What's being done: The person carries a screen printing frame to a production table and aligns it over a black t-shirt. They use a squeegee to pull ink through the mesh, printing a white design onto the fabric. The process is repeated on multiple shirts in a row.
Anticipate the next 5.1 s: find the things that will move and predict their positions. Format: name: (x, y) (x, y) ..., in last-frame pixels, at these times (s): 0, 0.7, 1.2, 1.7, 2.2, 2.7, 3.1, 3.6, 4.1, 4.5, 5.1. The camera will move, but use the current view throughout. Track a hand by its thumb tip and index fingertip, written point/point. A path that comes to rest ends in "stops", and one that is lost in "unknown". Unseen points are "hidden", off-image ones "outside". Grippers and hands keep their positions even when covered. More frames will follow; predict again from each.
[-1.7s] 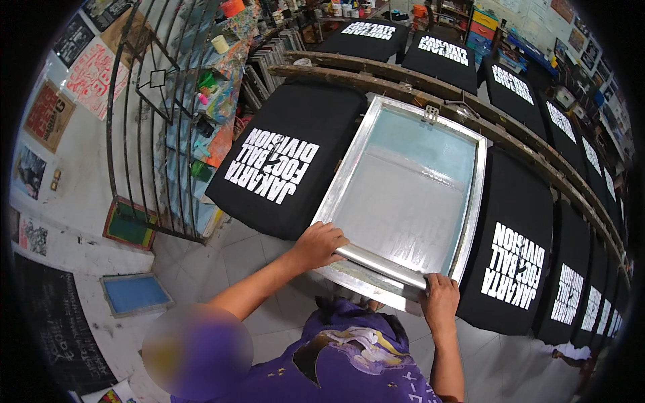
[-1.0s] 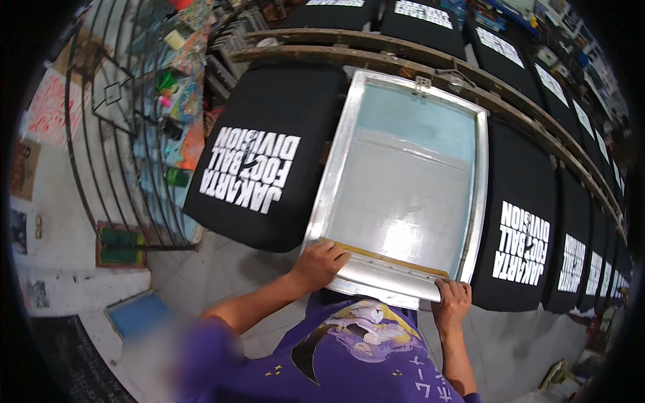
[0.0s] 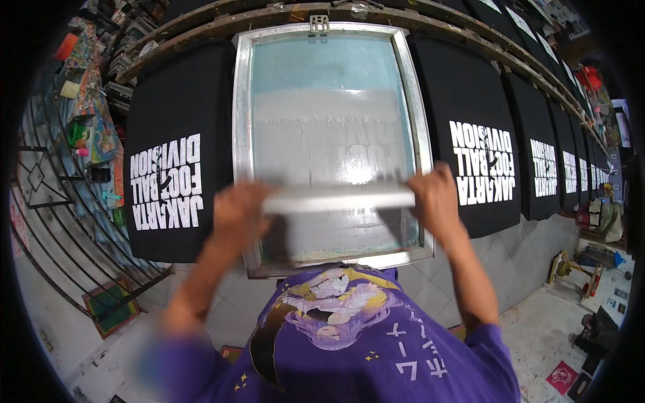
aluminum screen printing frame: (330, 143) (330, 143) (330, 143) (330, 143) (330, 143) (330, 143) (332, 143) (330, 144) (463, 189) (495, 252) (510, 217)
metal squeegee with yellow blade: (339, 198) (339, 249) (341, 264) (334, 160) (341, 172) (338, 246) (473, 234) stops
left hand: (268, 211)/(273, 189) (281, 266)/(286, 255) (285, 270)/(290, 259) (270, 154)/(279, 139) (273, 182)/(271, 159) (300, 282)/(290, 259) (246, 246)/(244, 243) (239, 221)/(237, 215) (361, 250)/(349, 226) (440, 271)/(434, 247) (461, 258)/(450, 244)
right hand: (411, 198)/(406, 184) (404, 250)/(400, 242) (405, 259)/(400, 250) (401, 143)/(395, 135) (414, 173)/(409, 157) (398, 273)/(390, 246) (429, 218)/(435, 216) (439, 182)/(432, 186) (503, 279)/(491, 271) (500, 325)/(493, 321) (527, 278)/(514, 279)

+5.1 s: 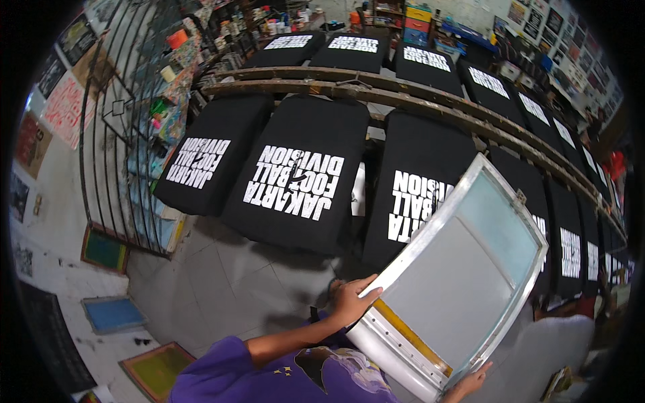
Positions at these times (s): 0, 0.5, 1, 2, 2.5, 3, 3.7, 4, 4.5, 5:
aluminum screen printing frame: (462, 274) (430, 211) (422, 202) (428, 201) stops
metal squeegee with yellow blade: (401, 349) (401, 349) (401, 349) (401, 349) (401, 349) (419, 269) (425, 268) (422, 274) (441, 169) (436, 219)
left hand: (379, 290)/(373, 275) (360, 249)/(350, 242) (363, 243)/(350, 240) (357, 244)/(346, 239) (362, 236)/(350, 232) (370, 238)/(365, 227) (383, 267)/(389, 251) (377, 269)/(390, 254) (395, 169)/(402, 160) (396, 213)/(398, 201)
right hand: (490, 361)/(476, 364) (502, 269)/(489, 278) (501, 246)/(490, 261) (497, 252)/(487, 262) (481, 257)/(493, 246) (452, 295)/(450, 278) (474, 274)/(470, 266) (470, 277)/(468, 270) (478, 185)/(471, 180) (480, 234)/(478, 220)

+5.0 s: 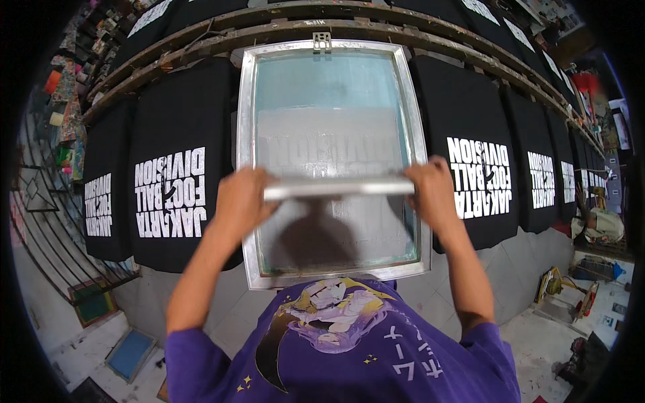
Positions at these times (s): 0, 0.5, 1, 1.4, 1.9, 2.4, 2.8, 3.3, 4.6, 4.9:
aluminum screen printing frame: (331, 156) (331, 156) (331, 156) (331, 156) (331, 156) (331, 156) (331, 156) (331, 156) (325, 158) (397, 165)
metal squeegee with yellow blade: (339, 188) (342, 268) (342, 264) (342, 273) (324, 106) (338, 267) (338, 249) (340, 249) (454, 248) (454, 248)
left hand: (275, 202)/(274, 186) (280, 280)/(289, 265) (281, 278)/(289, 265) (282, 273)/(289, 264) (276, 124)/(265, 108) (283, 291)/(293, 277) (269, 277)/(279, 266) (280, 279)/(290, 268) (246, 227)/(245, 222) (313, 247)/(299, 238)
right hand: (408, 194)/(402, 177) (407, 267)/(400, 256) (401, 263)/(397, 256) (399, 264)/(395, 254) (388, 118)/(385, 100) (403, 271)/(401, 251) (559, 284)/(540, 247) (415, 271)/(435, 238) (443, 191)/(430, 207) (486, 233)/(470, 240)

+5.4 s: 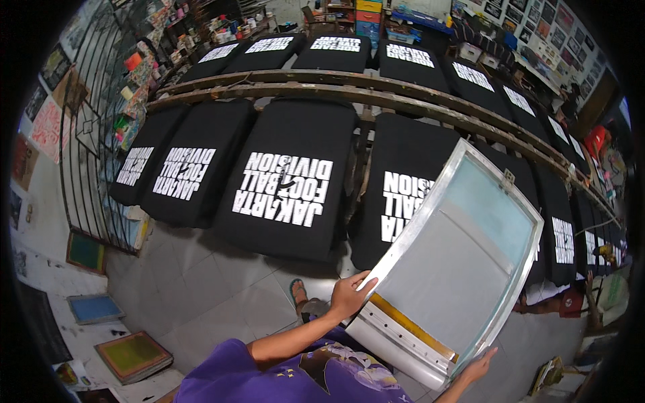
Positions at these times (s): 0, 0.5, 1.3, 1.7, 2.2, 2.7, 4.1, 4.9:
aluminum screen printing frame: (456, 264) (420, 213) (412, 203) (415, 204) (418, 198) stops
metal squeegee with yellow blade: (403, 341) (403, 341) (403, 341) (403, 341) (418, 270) (426, 263) (429, 174) (420, 274)
left hand: (376, 280)/(370, 272) (348, 249)/(340, 240) (348, 239)/(338, 234) (334, 234)/(328, 233) (385, 263)/(376, 251) (400, 273)/(397, 245) (384, 173)/(394, 164) (378, 280)/(393, 259)
right hand: (493, 349)/(487, 350) (489, 266)/(482, 270) (479, 248)/(474, 254) (471, 256)/(487, 243) (446, 295)/(444, 281) (457, 275)/(459, 260) (464, 191)/(459, 182) (468, 281)/(468, 269)

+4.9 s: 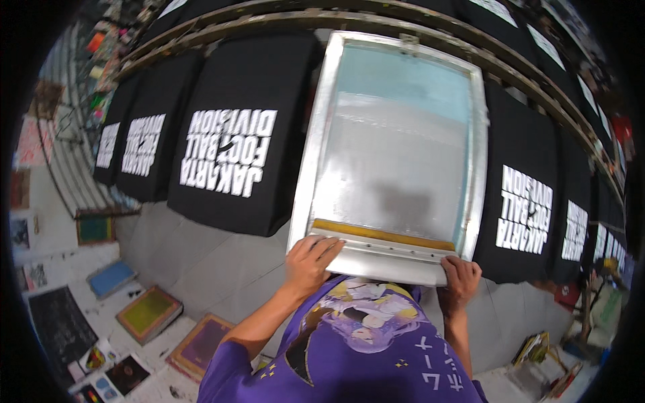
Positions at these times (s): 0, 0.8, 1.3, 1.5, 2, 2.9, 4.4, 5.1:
metal squeegee with yellow blade: (383, 256) (372, 265) (373, 264) (374, 257) (370, 265) (372, 265) (368, 257) (453, 269)
left hand: (325, 263)/(342, 242) (322, 262)/(336, 245) (319, 266)/(334, 249) (324, 258)/(338, 240) (324, 242)/(339, 226) (319, 265)/(339, 240) (321, 270)/(339, 248) (310, 234)/(305, 229)
right hand: (445, 273)/(446, 260) (437, 278)/(437, 268) (443, 278)/(441, 267) (437, 278)/(436, 267) (439, 258)/(439, 247) (452, 268)/(448, 256) (429, 282)/(428, 264) (474, 246)/(472, 249)

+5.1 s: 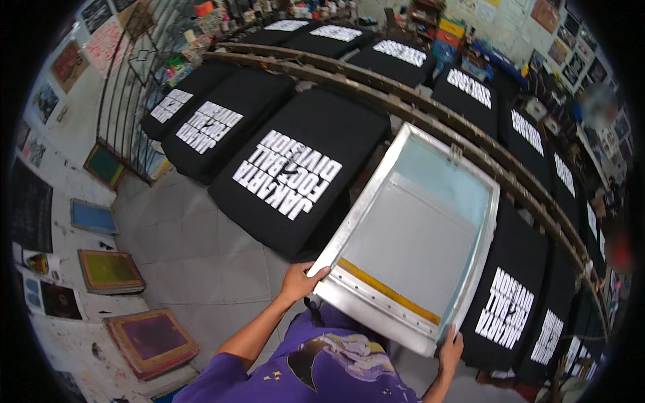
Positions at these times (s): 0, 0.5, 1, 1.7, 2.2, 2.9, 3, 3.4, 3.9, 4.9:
aluminum screen printing frame: (415, 234) (420, 239) (478, 307) (480, 317) (485, 293) (489, 287) (490, 286) (489, 288) (488, 284) (485, 282)
left hand: (329, 270)/(323, 267) (345, 250)/(332, 250) (416, 323)/(405, 314) (429, 350)/(415, 345) (442, 326)/(428, 323) (451, 316)/(438, 314) (453, 316)/(442, 313) (450, 318)/(438, 313) (462, 297)/(449, 289) (463, 268)/(449, 278)
right hand: (455, 326)/(452, 331) (475, 317)/(461, 320) (491, 393)/(480, 392) (509, 378)/(498, 379) (520, 350)/(511, 352) (523, 343)/(515, 345) (522, 343)/(516, 345) (520, 346)/(513, 348) (529, 327)/(529, 323) (535, 317)/(531, 318)

